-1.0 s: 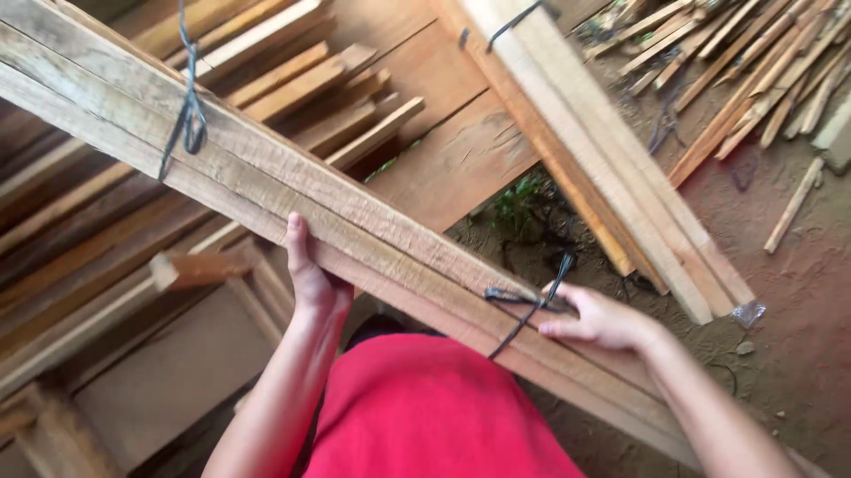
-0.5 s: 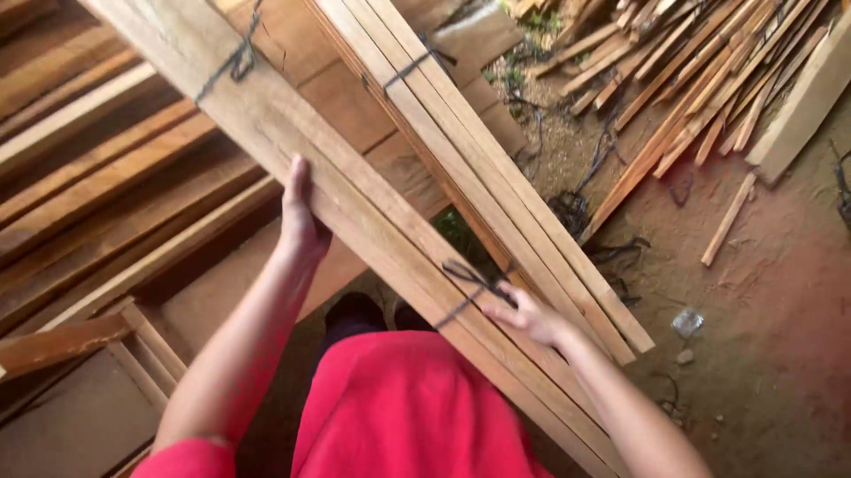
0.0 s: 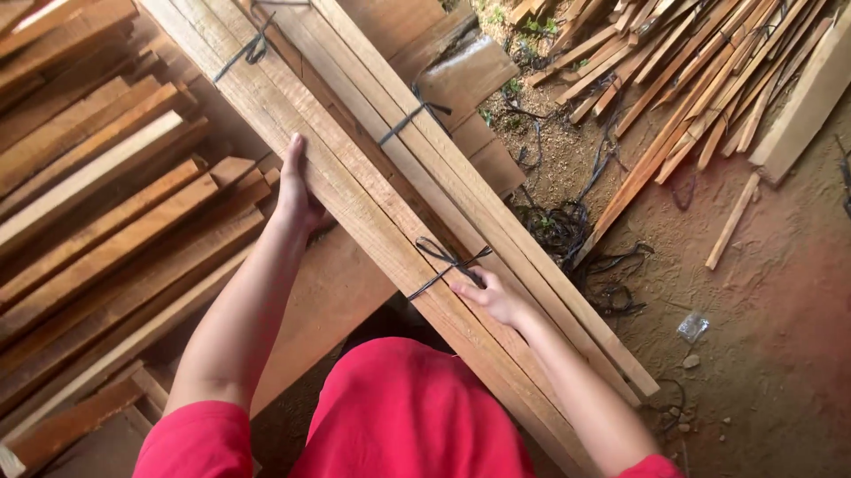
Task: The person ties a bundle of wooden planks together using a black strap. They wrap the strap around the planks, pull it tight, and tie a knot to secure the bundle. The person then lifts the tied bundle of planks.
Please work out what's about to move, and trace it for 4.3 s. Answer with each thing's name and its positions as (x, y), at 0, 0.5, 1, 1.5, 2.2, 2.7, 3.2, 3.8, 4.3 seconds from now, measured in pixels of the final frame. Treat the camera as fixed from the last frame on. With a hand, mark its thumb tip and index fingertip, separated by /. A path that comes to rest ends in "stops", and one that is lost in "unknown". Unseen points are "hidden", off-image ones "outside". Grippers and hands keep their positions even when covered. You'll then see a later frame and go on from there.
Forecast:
bundle of light wooden planks tied with black straps: (339, 167) (322, 149) (324, 129) (324, 113) (318, 120) (306, 119) (312, 116) (321, 105) (320, 100)
left hand: (293, 132)/(307, 148) (255, 116)/(287, 133) (261, 91)/(288, 113) (268, 66)/(281, 108) (279, 88)/(276, 115) (267, 93)/(264, 112) (279, 99)/(265, 111) (277, 68)/(273, 82) (289, 71)/(261, 76)
right hand: (451, 287)/(458, 280) (422, 277)/(434, 268) (413, 246)/(423, 245) (407, 226)/(419, 230) (408, 227)/(419, 223) (398, 287)/(424, 233) (396, 290)/(423, 234) (473, 322)/(418, 334) (473, 305)/(439, 311)

